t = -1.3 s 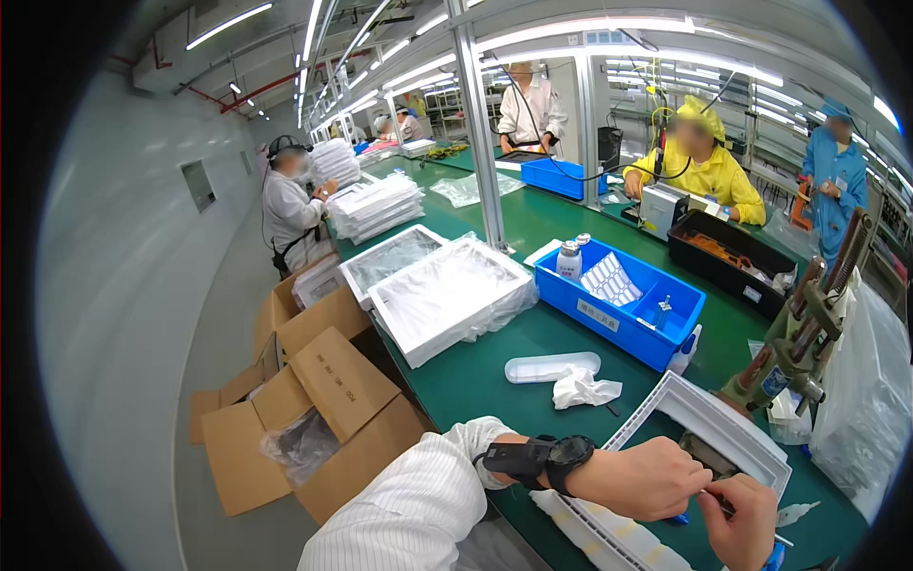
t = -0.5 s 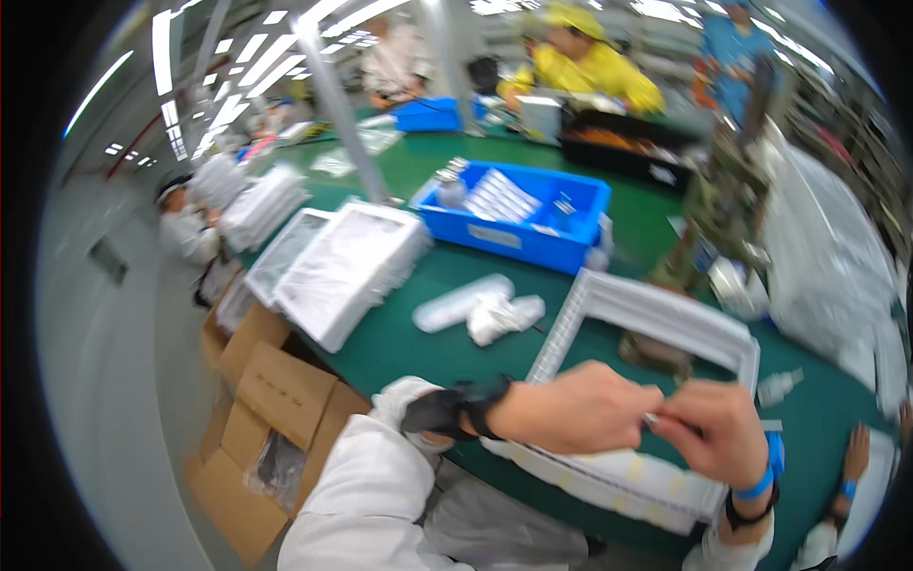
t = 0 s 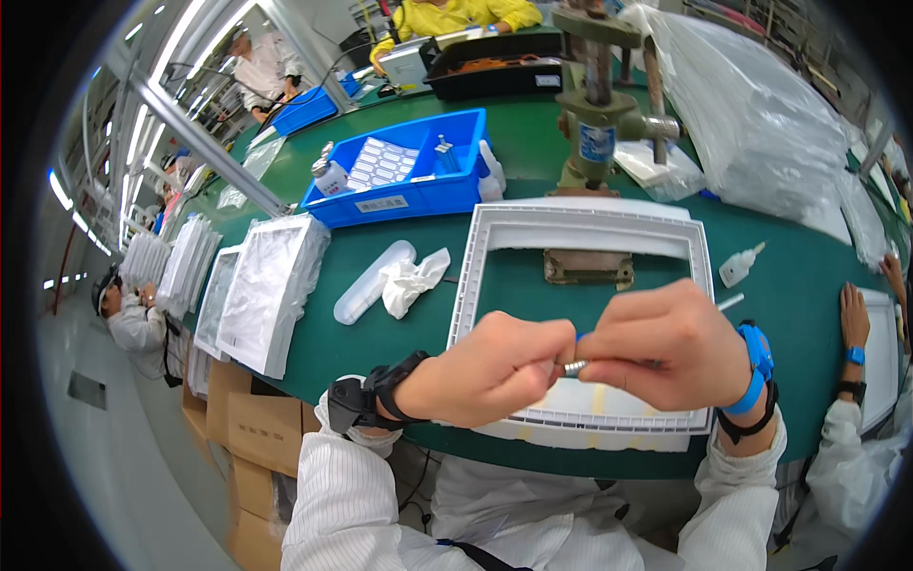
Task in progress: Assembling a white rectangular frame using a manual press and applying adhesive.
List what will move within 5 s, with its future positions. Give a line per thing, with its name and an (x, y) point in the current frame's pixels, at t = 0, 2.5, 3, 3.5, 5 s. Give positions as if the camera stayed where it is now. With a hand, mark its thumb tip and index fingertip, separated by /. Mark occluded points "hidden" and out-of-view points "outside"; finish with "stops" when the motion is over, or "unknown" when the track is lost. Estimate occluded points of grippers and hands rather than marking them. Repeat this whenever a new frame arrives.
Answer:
long silver stack of disc magnets: (649, 340) hidden hidden (656, 315) (658, 310)
left hand: (533, 367)/(544, 371) (554, 425)/(563, 416) (545, 432)/(564, 421) (544, 433)/(566, 421) (591, 311)/(591, 296)

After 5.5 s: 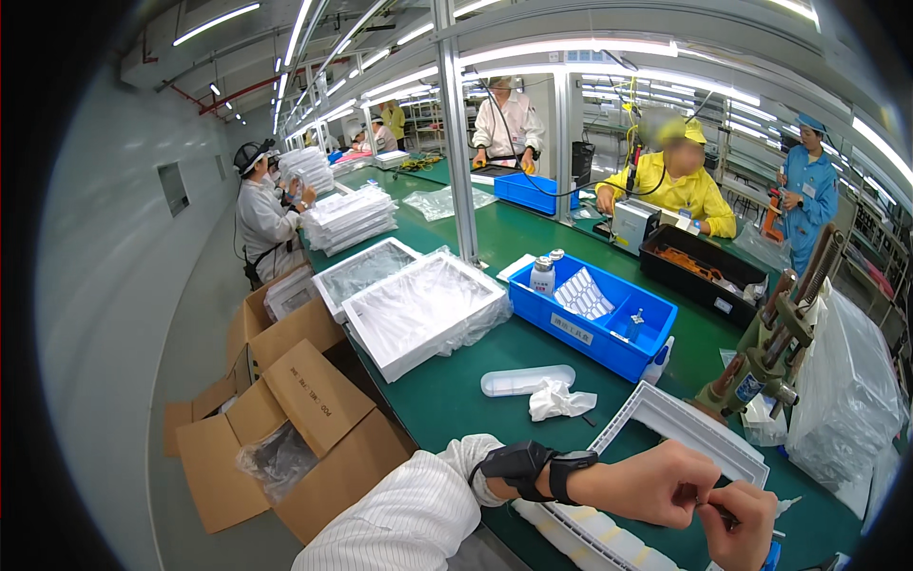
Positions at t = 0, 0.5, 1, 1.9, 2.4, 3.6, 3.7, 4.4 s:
long silver stack of disc magnets: (730, 517) (734, 521) (723, 518) (710, 526) (820, 513) (836, 463) (835, 461) (836, 438)
left hand: (683, 509)/(689, 499) (690, 507)/(696, 498) (678, 503)/(686, 495) (678, 497)/(685, 483) (695, 494)/(704, 491) (723, 502)/(752, 489) (724, 504)/(754, 490) (727, 516)/(759, 494)
right hand: (708, 505)/(711, 498) (711, 507)/(713, 497) (696, 509)/(703, 499) (694, 506)/(701, 498) (818, 489)/(821, 484) (857, 487)/(863, 463) (857, 487)/(863, 462) (864, 475)/(869, 449)

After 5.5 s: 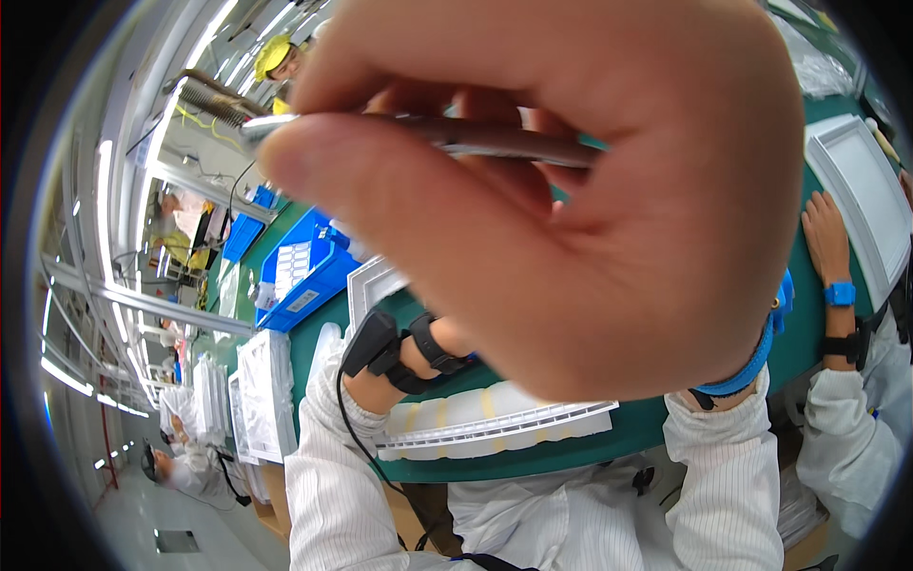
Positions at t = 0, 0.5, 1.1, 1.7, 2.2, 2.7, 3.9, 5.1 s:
long silver stack of disc magnets: (478, 140) (556, 227) (471, 289) (468, 327) (466, 346) stops
blue pen-shaped tester: hidden hidden (419, 360) (350, 379) (433, 413) (646, 270) (492, 511) (395, 398)
left hand: (560, 279)/(560, 220) (502, 353)/(509, 313) (425, 357)/(423, 334) (377, 383)/(405, 350) (465, 487)/(472, 443) (495, 481)/(514, 463) (513, 509)/(526, 501) (519, 497)/(528, 490)
right hand: (331, 100)/(330, 48) (697, 72)/(608, 11) (507, 232)/(511, 216) (502, 317)/(501, 308) (471, 419)/(464, 366) (659, 274)/(652, 250) (510, 503)/(514, 488) (432, 401)/(428, 377)

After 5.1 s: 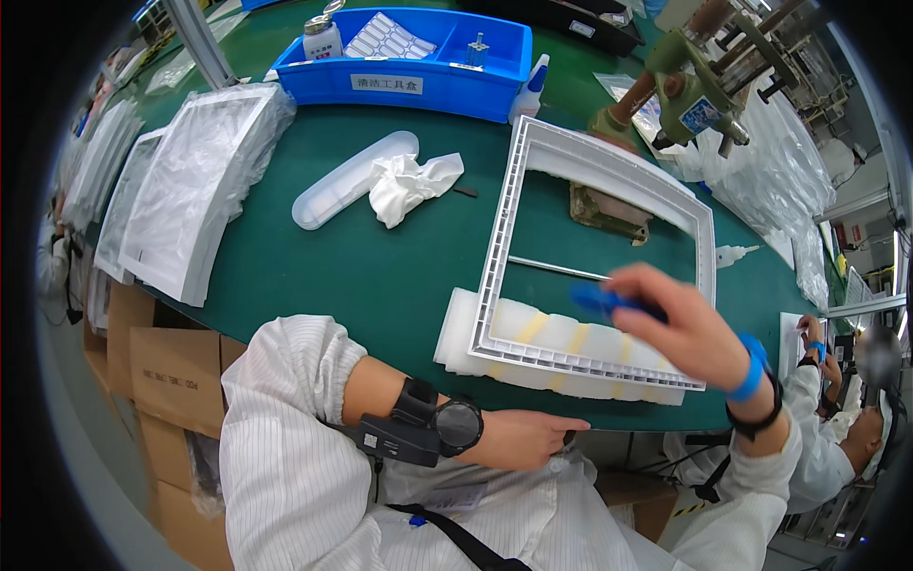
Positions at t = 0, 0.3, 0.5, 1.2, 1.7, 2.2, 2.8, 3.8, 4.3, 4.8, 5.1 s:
blue pen-shaped tester: (616, 303) (570, 223) (561, 225) (642, 232) (628, 236) (612, 241) stops
press lever wrapped in white cloth: (759, 59) (759, 59) (759, 59) (759, 59) (759, 59) (759, 59) (759, 59) (728, 67) (739, 59) (747, 82) (735, 76)
left hand: (526, 447)/(532, 441) (530, 442)/(534, 437) (529, 444)/(532, 439) (529, 444)/(530, 441) (526, 445)/(526, 442) (561, 480)/(572, 472) (464, 197)/(469, 197) (475, 154)/(479, 145) (473, 164)/(478, 157) (480, 166)/(486, 159) (476, 170)/(483, 164)
right hand: (623, 322)/(613, 292) (577, 233)/(568, 216) (570, 235)/(560, 218) (648, 206)/(632, 214) (627, 222)/(615, 222) (636, 263)/(632, 238) (845, 86)/(832, 69) (727, 21)/(725, 30) (744, 52)/(747, 65) (759, 72)/(744, 70) (730, 69)/(719, 50)

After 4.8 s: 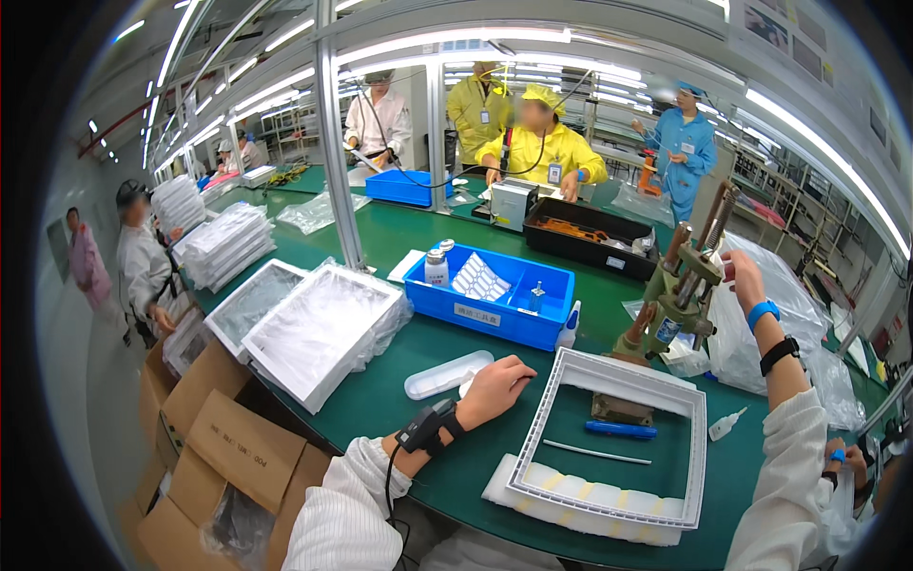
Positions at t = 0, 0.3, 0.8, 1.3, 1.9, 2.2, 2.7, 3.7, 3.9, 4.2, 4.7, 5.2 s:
press lever wrapped in white cloth: (722, 271) (713, 270) (719, 259) (714, 256) (720, 266) (708, 245) (706, 252) (714, 278) (712, 282) (716, 293) (718, 316) (710, 344)
left hand: (526, 380)/(531, 375) (524, 383)/(528, 379) (525, 382)/(529, 378) (523, 383)/(528, 379) (526, 383)/(532, 380) (517, 381)/(523, 376) (586, 347)/(587, 342) (628, 366)/(617, 358) (628, 367)/(616, 360) (630, 370)/(622, 361) stops
right hand: (727, 258)/(717, 262) (706, 268)/(697, 254) (722, 261)/(719, 248) (693, 253)/(692, 239) (712, 276)/(706, 260) (706, 219)/(711, 206) (721, 198)/(708, 208) (747, 218)/(733, 227) (755, 231)/(741, 240) (757, 250)/(741, 250) (759, 290)/(746, 290) (749, 343)/(739, 342)

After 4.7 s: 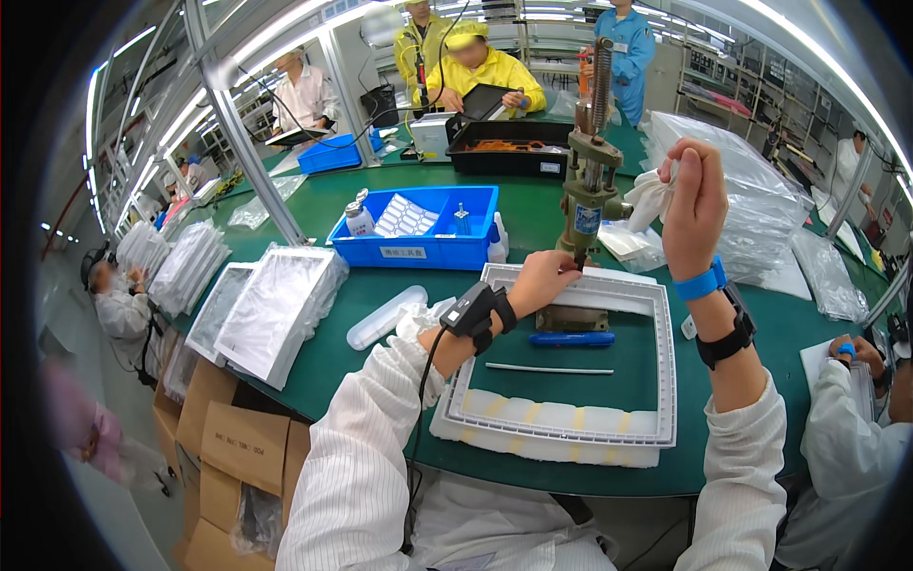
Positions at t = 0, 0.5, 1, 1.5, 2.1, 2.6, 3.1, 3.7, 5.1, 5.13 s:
press lever wrapped in white cloth: (649, 194) (648, 229) (657, 217) (653, 223) (654, 228) (647, 247) (646, 238) (645, 241) (647, 254) (647, 254)
right hand: (688, 153)/(672, 156) (690, 219)/(675, 219) (687, 184)/(673, 187) (686, 204)/(674, 208) (685, 223)/(673, 224) (672, 282)/(661, 283) (687, 230)/(672, 238) (685, 246)/(669, 252) (627, 320)/(625, 327) (626, 322)/(623, 328)

